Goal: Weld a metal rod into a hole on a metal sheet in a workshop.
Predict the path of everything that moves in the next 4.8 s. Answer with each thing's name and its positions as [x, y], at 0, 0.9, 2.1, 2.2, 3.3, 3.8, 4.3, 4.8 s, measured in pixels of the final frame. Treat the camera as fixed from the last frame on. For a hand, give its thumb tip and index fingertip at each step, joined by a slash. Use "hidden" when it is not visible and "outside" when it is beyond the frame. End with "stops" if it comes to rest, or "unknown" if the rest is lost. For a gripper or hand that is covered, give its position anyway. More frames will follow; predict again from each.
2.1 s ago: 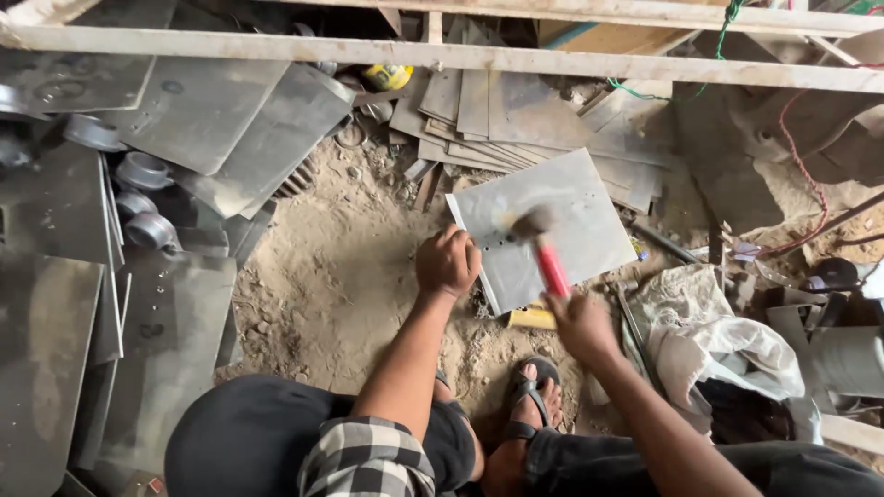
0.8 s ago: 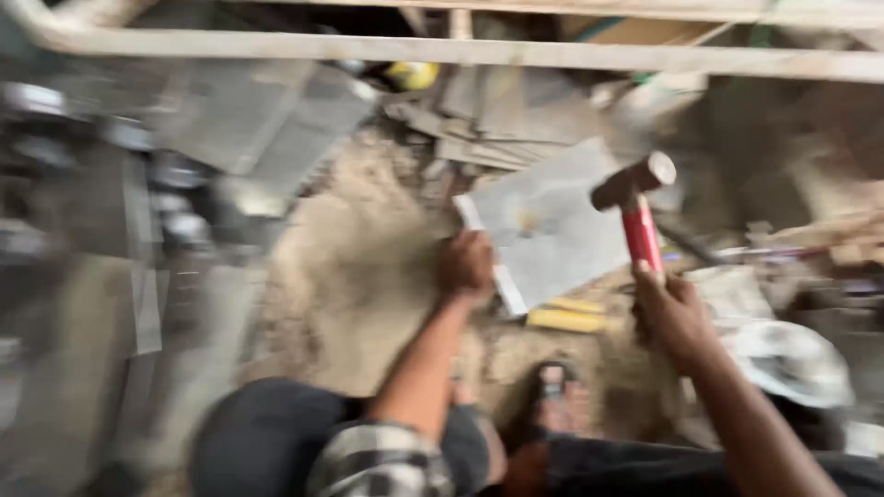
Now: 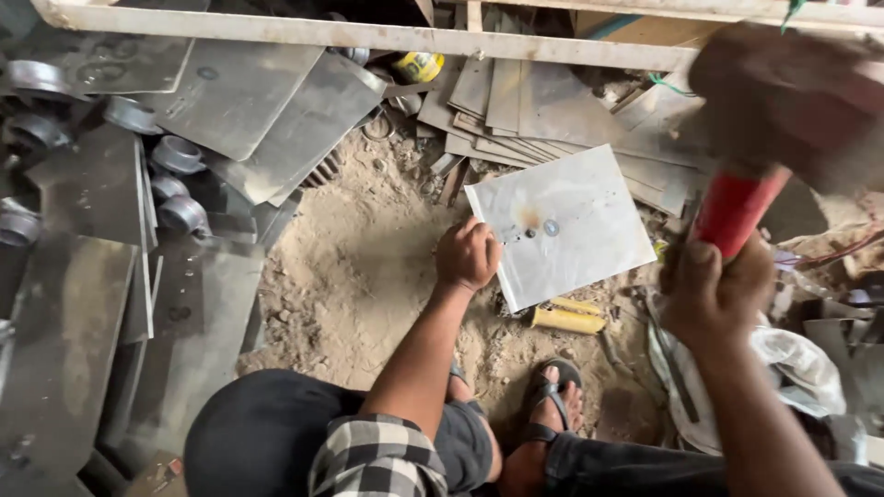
red-handled hammer: [729, 214] [594, 267] [583, 265] [604, 264] [628, 379] [626, 398] stops
left hand: [490, 234]/[485, 238] [488, 236]/[485, 241] [466, 229]/[465, 234] [473, 230]/[471, 233] [480, 233]/[477, 236] stops
right hand: [687, 252]/[668, 260] [626, 287]/[620, 295] [598, 290]/[603, 319] [602, 294]/[607, 319] [645, 402]/[653, 401] [642, 386]/[639, 361] outside/[612, 494] outside

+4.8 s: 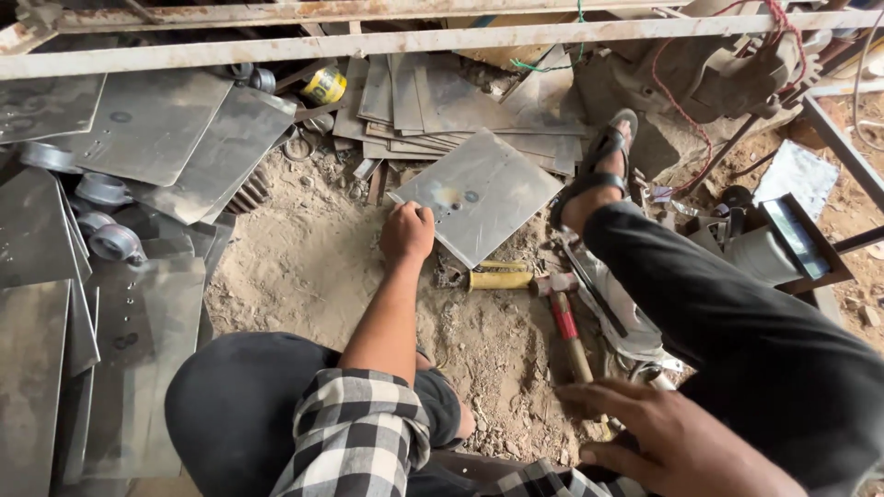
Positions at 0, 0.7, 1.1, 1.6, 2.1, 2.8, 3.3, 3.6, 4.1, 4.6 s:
gray metal sheet with socket: [477, 196] [483, 204] [481, 205] [486, 200] [480, 207] [487, 209] [490, 204] [487, 209] [515, 259] [542, 270]
left hand: [420, 208]/[417, 214] [436, 224]/[429, 225] [436, 226]/[429, 224] [439, 226]/[431, 229] [432, 230]/[426, 238] [430, 221]/[421, 230] [447, 250]/[441, 234] [461, 233]/[457, 228] [488, 217]/[493, 212] [483, 182]/[471, 163]
right hand: [583, 452]/[562, 396] [563, 404]/[552, 372] [559, 395]/[556, 368] [558, 371]/[553, 351] [550, 264]/[541, 248] [570, 328]/[568, 310] [560, 310]/[552, 288] [559, 316]/[553, 293] [606, 326]/[610, 297] [611, 347]/[592, 278]

